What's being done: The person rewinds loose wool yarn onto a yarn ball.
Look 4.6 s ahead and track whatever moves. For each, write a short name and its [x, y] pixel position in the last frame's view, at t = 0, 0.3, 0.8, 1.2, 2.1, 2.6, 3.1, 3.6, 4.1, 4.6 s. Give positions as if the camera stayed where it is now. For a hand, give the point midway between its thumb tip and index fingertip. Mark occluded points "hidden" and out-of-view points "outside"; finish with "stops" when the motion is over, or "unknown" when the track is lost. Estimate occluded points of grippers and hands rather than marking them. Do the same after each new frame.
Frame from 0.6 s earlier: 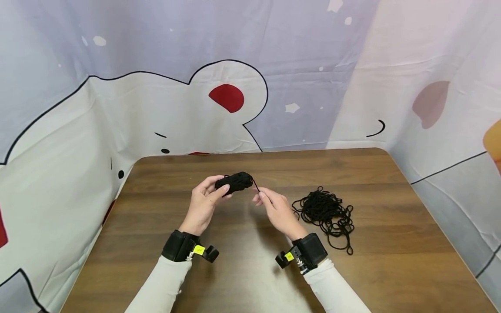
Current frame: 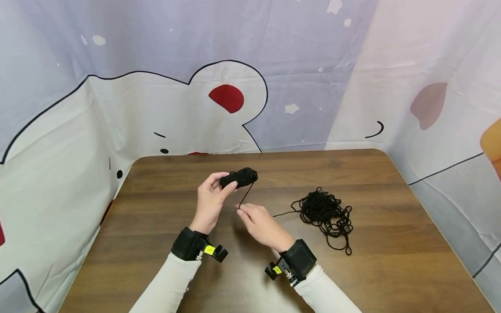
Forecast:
black yarn ball: [239, 178] [240, 189] [251, 202] [241, 186] [246, 195] [233, 182] [243, 192] [236, 184] [237, 187] [246, 191]
loose black yarn: [323, 210] [323, 211] [332, 208] [322, 211] [331, 207] [323, 211] [338, 212] [325, 210] [331, 209] [330, 208]
left hand: [234, 179] [240, 189] [245, 199] [235, 187] [240, 193] [228, 180] [238, 189] [230, 182] [235, 185] [240, 187]
right hand: [238, 213] [243, 207] [246, 189] [244, 207] [247, 182] [242, 208] [242, 176] [248, 197] [243, 191] [248, 185]

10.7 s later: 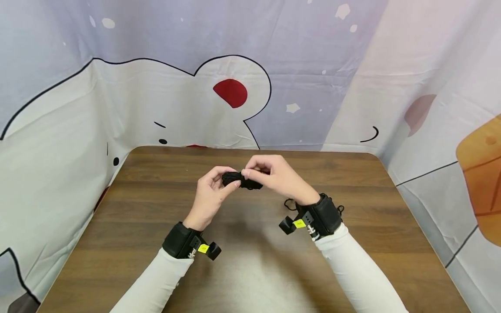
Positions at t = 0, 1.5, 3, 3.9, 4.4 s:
loose black yarn: [293, 205] [289, 210] [291, 211] [308, 210] [292, 210]
left hand: [238, 177] [240, 180] [237, 181] [229, 172] [237, 180]
right hand: [245, 176] [244, 179] [244, 178] [235, 205] [249, 180]

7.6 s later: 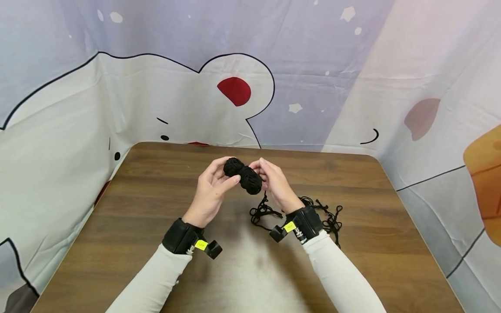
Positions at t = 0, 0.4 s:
right hand: [255, 164] [242, 188]

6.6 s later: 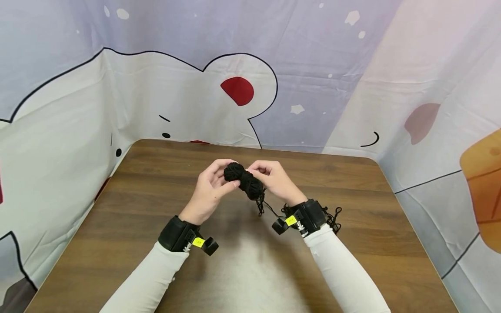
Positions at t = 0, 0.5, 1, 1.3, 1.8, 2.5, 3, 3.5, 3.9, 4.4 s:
black yarn ball: [244, 181] [231, 168] [244, 182] [240, 176] [233, 168] [244, 180] [234, 166] [242, 178] [239, 175] [234, 168]
loose black yarn: [288, 210] [303, 209] [288, 207] [324, 214] [304, 207] [289, 209] [305, 208] [289, 209] [287, 210] [307, 207]
left hand: [239, 174] [224, 164] [239, 175] [235, 170] [226, 164] [238, 173] [226, 163] [236, 171] [233, 170] [227, 164]
right hand: [248, 175] [236, 200] [246, 165] [246, 175] [236, 198] [246, 169] [237, 194] [243, 171] [247, 174] [239, 198]

